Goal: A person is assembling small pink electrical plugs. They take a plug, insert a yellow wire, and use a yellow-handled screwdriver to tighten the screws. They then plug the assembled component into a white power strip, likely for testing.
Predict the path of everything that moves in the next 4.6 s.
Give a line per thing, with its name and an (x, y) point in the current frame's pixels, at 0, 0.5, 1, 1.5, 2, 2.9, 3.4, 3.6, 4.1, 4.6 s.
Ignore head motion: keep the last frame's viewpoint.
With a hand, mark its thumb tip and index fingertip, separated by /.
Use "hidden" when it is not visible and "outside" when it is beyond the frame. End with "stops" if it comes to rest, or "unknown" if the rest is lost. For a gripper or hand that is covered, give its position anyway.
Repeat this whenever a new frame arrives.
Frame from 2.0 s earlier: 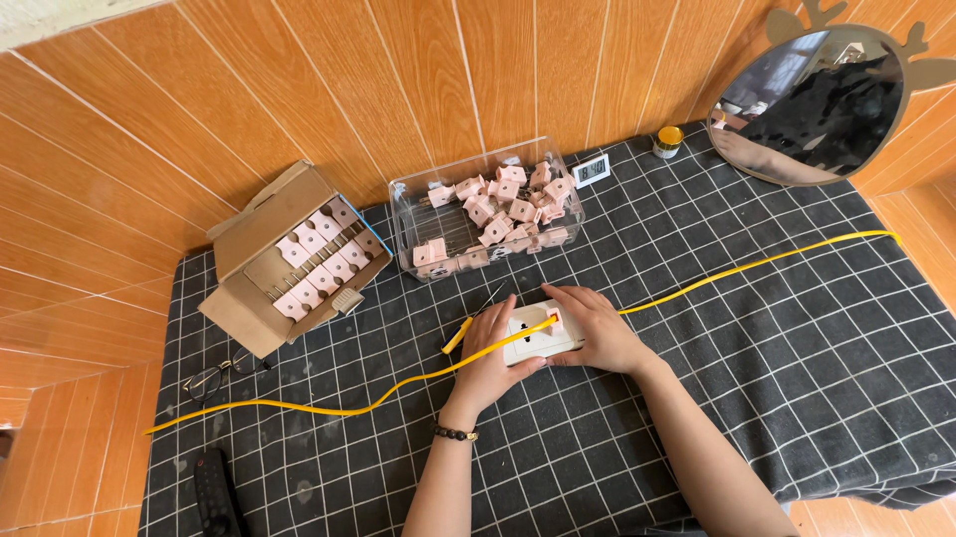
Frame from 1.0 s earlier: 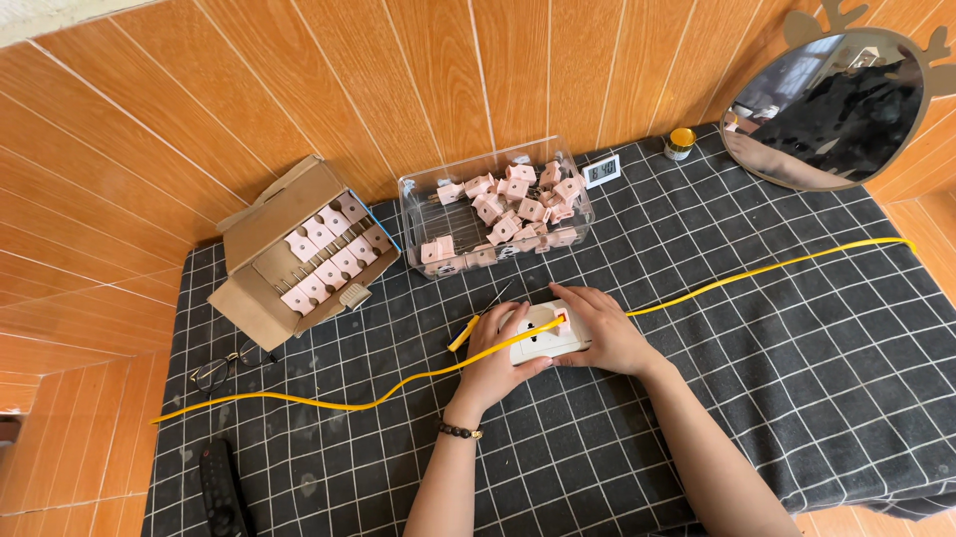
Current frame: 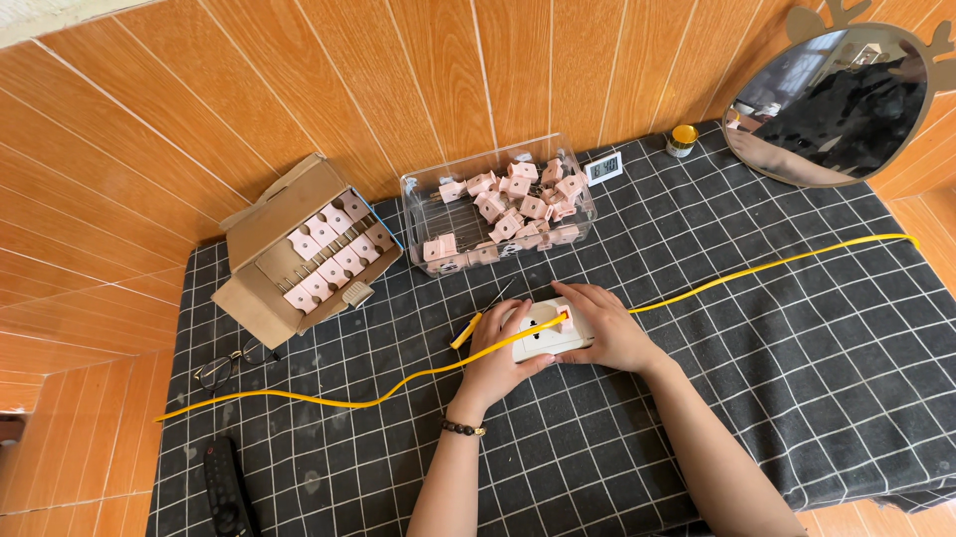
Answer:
pink plug with yellow wire: (562, 318) (563, 316) (540, 333) (532, 324) stops
right hand: (556, 367)/(554, 289) (551, 330)/(552, 310) (528, 348)/(532, 323) (519, 343)/(533, 313) (533, 365)/(539, 305) (561, 365)/(558, 287) stops

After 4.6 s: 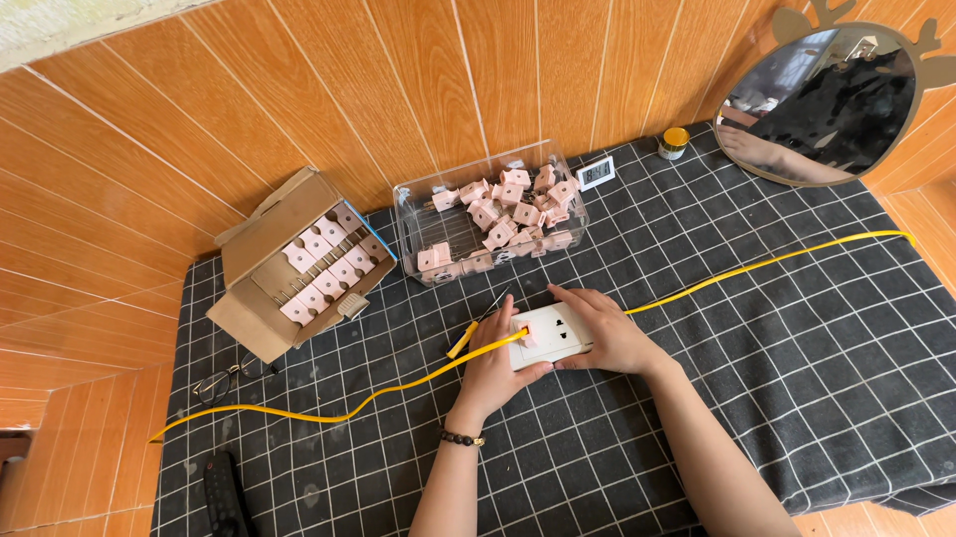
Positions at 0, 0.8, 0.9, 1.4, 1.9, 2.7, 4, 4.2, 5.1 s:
white power strip: (551, 334) (550, 335) (550, 334) (550, 334) (551, 334) (551, 335) (552, 333) (569, 298) (674, 247)
pink plug with yellow wire: (526, 334) (526, 334) (526, 334) (526, 334) (526, 334) (526, 334) (518, 338) (503, 334) (511, 315)
left hand: (550, 365)/(512, 300) (555, 367)/(521, 300) (551, 365)/(512, 299) (554, 367)/(520, 301) (550, 368)/(520, 306) (550, 364)/(510, 298) (529, 348)/(524, 326) (504, 342)/(496, 321) (510, 338)/(506, 312)
right hand: (556, 373)/(552, 291) (555, 371)/(549, 298) (554, 372)/(550, 294) (557, 372)/(551, 291) (556, 372)/(552, 291) (555, 369)/(552, 292) (553, 367)/(548, 299) (570, 336)/(583, 269) (636, 261)/(689, 236)

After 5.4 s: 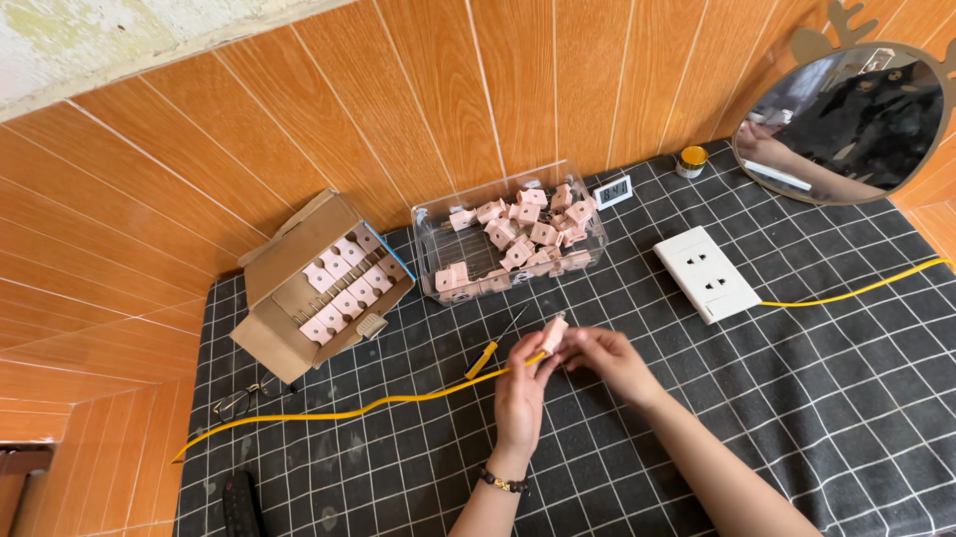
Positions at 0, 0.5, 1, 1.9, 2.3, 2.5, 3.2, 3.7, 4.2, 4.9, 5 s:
pink plug with yellow wire: (553, 336) (579, 316) (574, 322) (580, 324) stops
yellow-handled screwdriver: (487, 354) (487, 354) (491, 345) (522, 353) (521, 356) stops
left hand: (517, 358)/(543, 334) (564, 382)/(569, 375) (490, 360)/(488, 339) (523, 366)/(529, 352) (520, 366)/(529, 354) (521, 368)/(530, 355) (523, 361)/(524, 343) (514, 352)/(520, 348) (511, 349)/(517, 348) (509, 350)/(518, 348) (519, 354)/(519, 344)
right hand: (577, 337)/(553, 338) (591, 317)/(568, 311) (589, 316)/(560, 308) (598, 312)/(560, 308) (593, 315)/(559, 310) (590, 316)/(561, 311) (585, 325)/(580, 321) (581, 322)/(575, 319) stops

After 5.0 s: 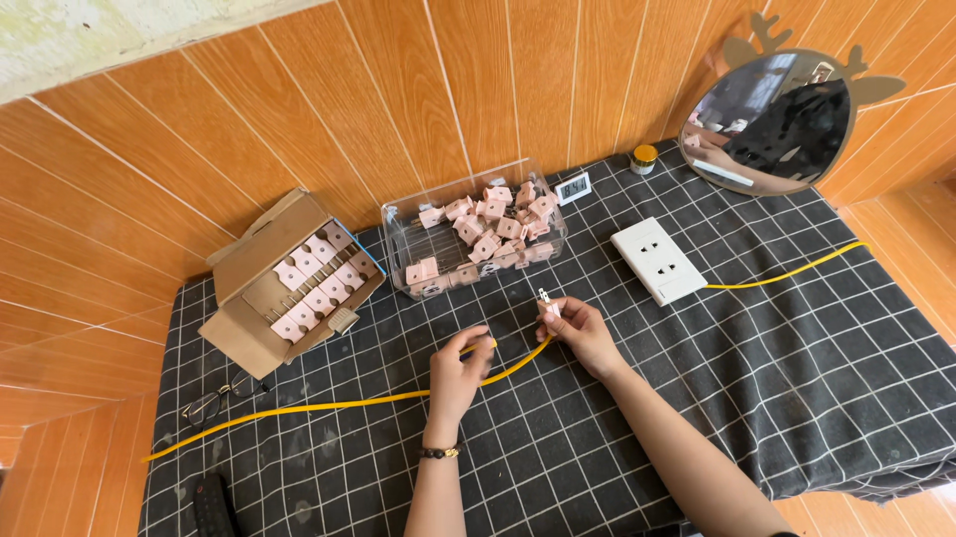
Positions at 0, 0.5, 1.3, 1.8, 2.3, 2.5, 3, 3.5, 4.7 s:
pink plug with yellow wire: (548, 312) (550, 310) (545, 306) (544, 308) (547, 305) (548, 304) (556, 309) (572, 314) (575, 308)
yellow-handled screwdriver: (488, 345) (491, 342) (489, 340) (484, 337) (488, 338) (490, 339) (490, 340) (486, 335) (534, 369)
left hand: (488, 340)/(488, 332) (496, 347)/(490, 328) (480, 333)/(489, 340) (489, 341)/(487, 325) (491, 343)/(486, 320) (482, 334)/(490, 335) (484, 336)/(488, 332) (491, 338)/(489, 322) (534, 372)/(533, 362)
right hand: (541, 313)/(538, 308) (544, 311)/(540, 308) (540, 312)/(536, 306) (538, 315)/(534, 308) (540, 307)/(539, 305) (541, 307)/(539, 304) (546, 306)/(544, 304) (555, 299)/(557, 305) (566, 305)/(578, 284)

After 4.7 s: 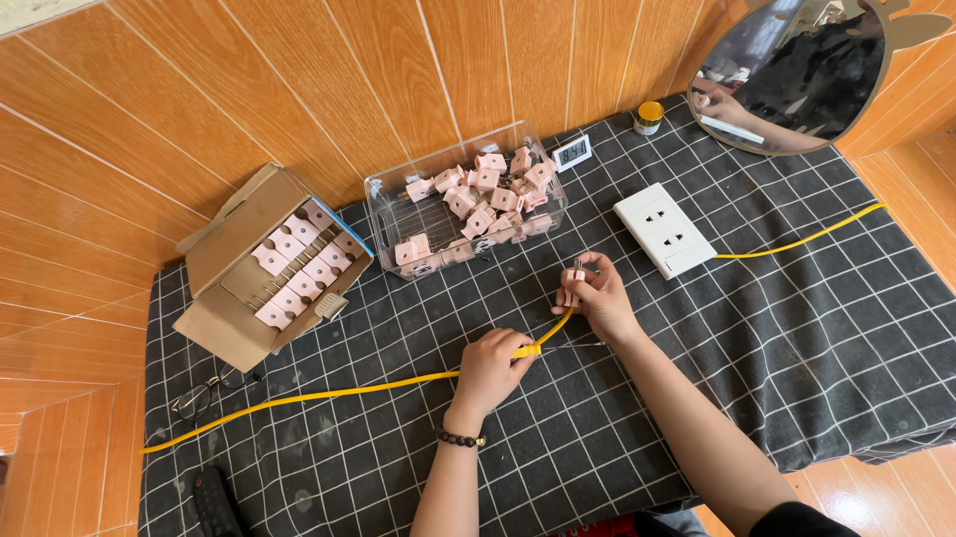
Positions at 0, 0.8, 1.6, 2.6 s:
pink plug with yellow wire: (574, 285) (558, 273) (563, 280) (563, 283)
yellow-handled screwdriver: (532, 351) (515, 339) (522, 349) (499, 324)
left hand: (532, 354)/(530, 343) (522, 343)/(518, 330) (522, 350)/(522, 338) (504, 328)/(502, 312)
right hand: (564, 282)/(577, 259) (570, 266)/(575, 246) (559, 274)/(561, 269) (568, 275)/(564, 279)

